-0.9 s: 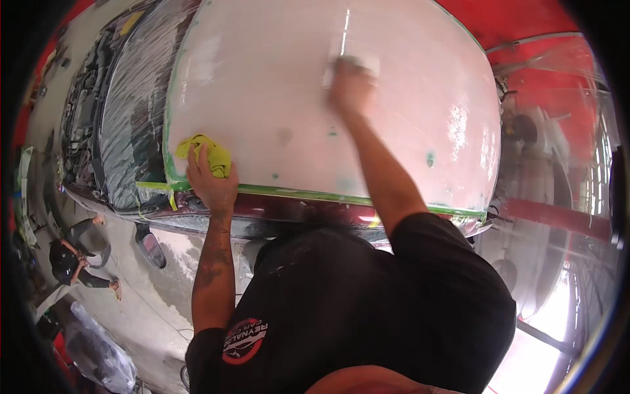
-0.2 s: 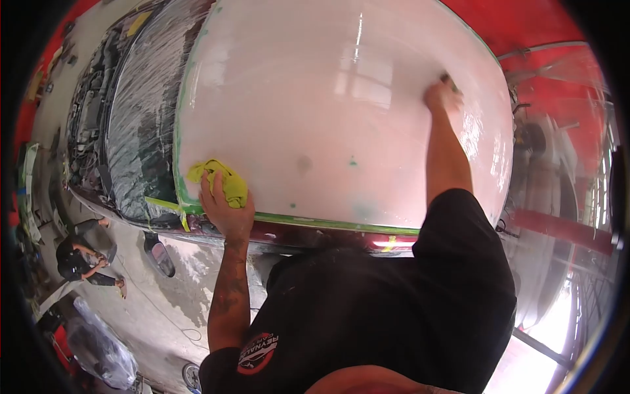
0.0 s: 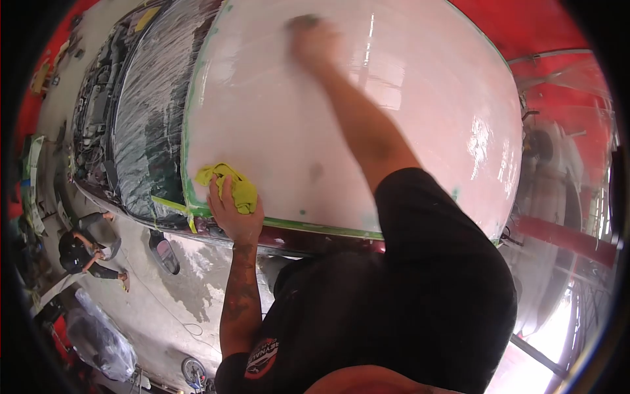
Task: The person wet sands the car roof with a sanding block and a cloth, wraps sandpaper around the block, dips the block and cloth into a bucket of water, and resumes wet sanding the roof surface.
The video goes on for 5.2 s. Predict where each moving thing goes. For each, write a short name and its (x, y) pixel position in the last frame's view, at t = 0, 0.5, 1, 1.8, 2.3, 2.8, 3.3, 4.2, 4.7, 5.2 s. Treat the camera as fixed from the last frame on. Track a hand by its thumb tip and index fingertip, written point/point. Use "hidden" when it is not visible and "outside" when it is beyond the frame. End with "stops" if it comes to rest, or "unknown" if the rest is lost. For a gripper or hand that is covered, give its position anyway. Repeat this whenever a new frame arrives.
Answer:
dark sanding block: (305, 26) (424, 27) (410, 10) outside (245, 148) (256, 57) (346, 0) (418, 63) (305, 135) (480, 139)
right hand: (303, 38)/(308, 31) (419, 33)/(420, 24) (401, 15)/(407, 8) outside (258, 152)/(239, 146) (270, 69)/(256, 59) (346, 12)/(342, 0) (414, 76)/(414, 71) (322, 154)/(313, 131) (467, 137)/(479, 135)

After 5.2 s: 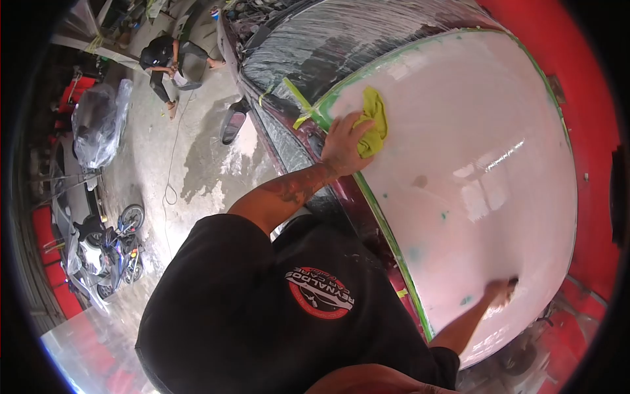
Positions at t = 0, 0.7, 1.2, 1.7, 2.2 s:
dark sanding block: (511, 287) (476, 318) (467, 342) (490, 282) (484, 201)
yellow-green cloth: (371, 124) (372, 127) (409, 135) (477, 205) (387, 154)
left hand: (370, 155)/(373, 122) (372, 146)/(372, 122) (408, 150)/(417, 137) (470, 214)/(482, 205) (388, 166)/(393, 145)
right hand: (506, 276)/(513, 284) (468, 310)/(477, 316) (464, 331)/(472, 333) (479, 287)/(488, 280) (478, 216)/(484, 209)

